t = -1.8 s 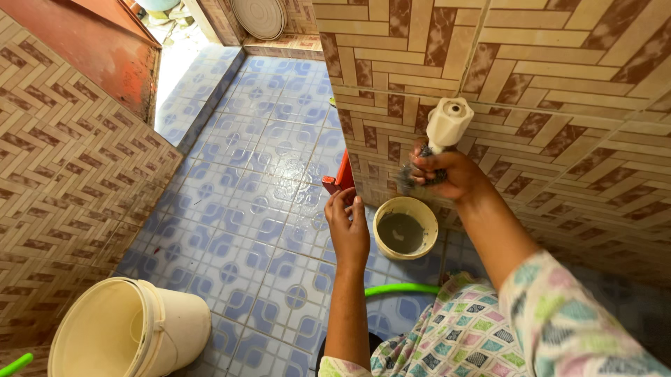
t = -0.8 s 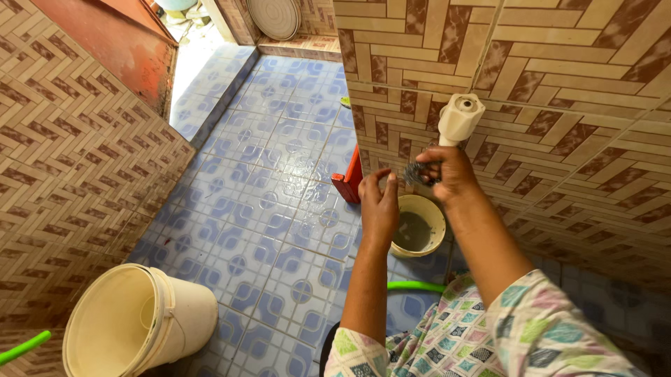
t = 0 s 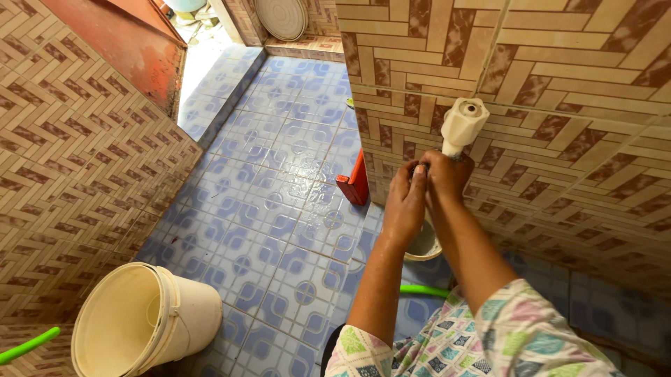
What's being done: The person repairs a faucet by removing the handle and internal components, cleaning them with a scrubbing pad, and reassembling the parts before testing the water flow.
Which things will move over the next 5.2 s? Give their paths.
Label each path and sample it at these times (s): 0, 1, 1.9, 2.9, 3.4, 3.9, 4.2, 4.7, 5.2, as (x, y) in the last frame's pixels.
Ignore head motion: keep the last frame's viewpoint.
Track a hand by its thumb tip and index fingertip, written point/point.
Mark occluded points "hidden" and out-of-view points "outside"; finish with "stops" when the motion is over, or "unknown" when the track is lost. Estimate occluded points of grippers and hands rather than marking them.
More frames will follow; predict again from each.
gray steel wool scrubbing pad: (425, 176) (424, 177) (470, 180) (536, 120) (515, 151) (482, 149) (464, 147) (485, 148) (468, 166)
left hand: (420, 170)/(418, 163) (386, 177)/(391, 175) (435, 154)/(418, 137) (493, 136)/(472, 92) (486, 139)/(475, 103) (438, 159)/(443, 143) (409, 170)/(417, 164) (426, 136)/(430, 122) (453, 113)/(456, 113)
right hand: (428, 156)/(437, 159) (431, 160)/(443, 160) (476, 156)/(462, 154) (537, 102)/(545, 95) (505, 136)/(502, 129) (475, 120)/(467, 105) (447, 182)/(435, 170) (492, 126)/(475, 110) (469, 141)/(450, 137)

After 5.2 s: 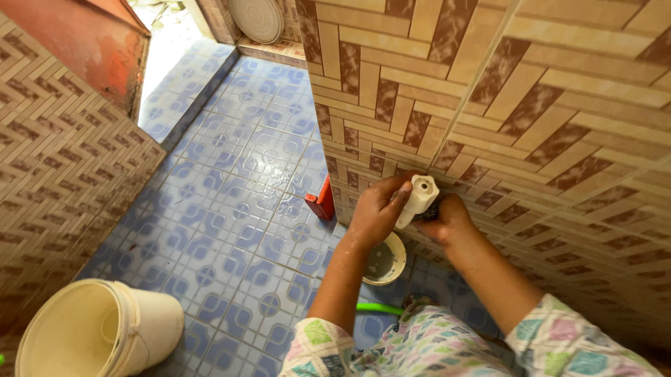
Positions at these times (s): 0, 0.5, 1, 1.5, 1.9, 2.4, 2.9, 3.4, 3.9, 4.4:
gray steel wool scrubbing pad: (429, 210) (437, 224) (460, 194) (412, 188) (380, 183) (345, 179) (303, 186) (320, 179) (328, 201) (395, 182)
left hand: (411, 185)/(416, 178) (414, 197)/(417, 186) (372, 170)/(377, 167) (358, 174)/(365, 170) (337, 177)/(346, 176) (290, 179)/(319, 148) (269, 167)/(278, 164) (292, 171)/(335, 149) (313, 182)/(327, 180) (396, 183)/(394, 176)
right hand: (431, 186)/(414, 180) (432, 205)/(420, 209) (444, 191)/(451, 178) (379, 191)/(393, 191) (390, 227)/(397, 217) (364, 146)/(335, 156) (345, 173)/(327, 195) (319, 184)/(306, 163) (359, 187)/(337, 170) (422, 167)/(402, 160)

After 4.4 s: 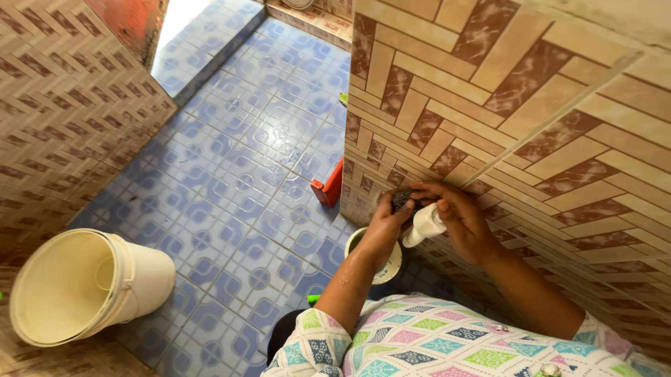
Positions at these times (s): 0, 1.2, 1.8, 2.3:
gray steel wool scrubbing pad: (403, 199) (403, 217) (401, 215) (396, 230)
left hand: (405, 201)/(402, 192) (408, 227)/(407, 213) (405, 222)/(407, 207) (396, 237)/(399, 222)
right hand: (440, 201)/(419, 185) (417, 230)/(412, 194) (428, 238)/(433, 200) (427, 244)/(431, 207)

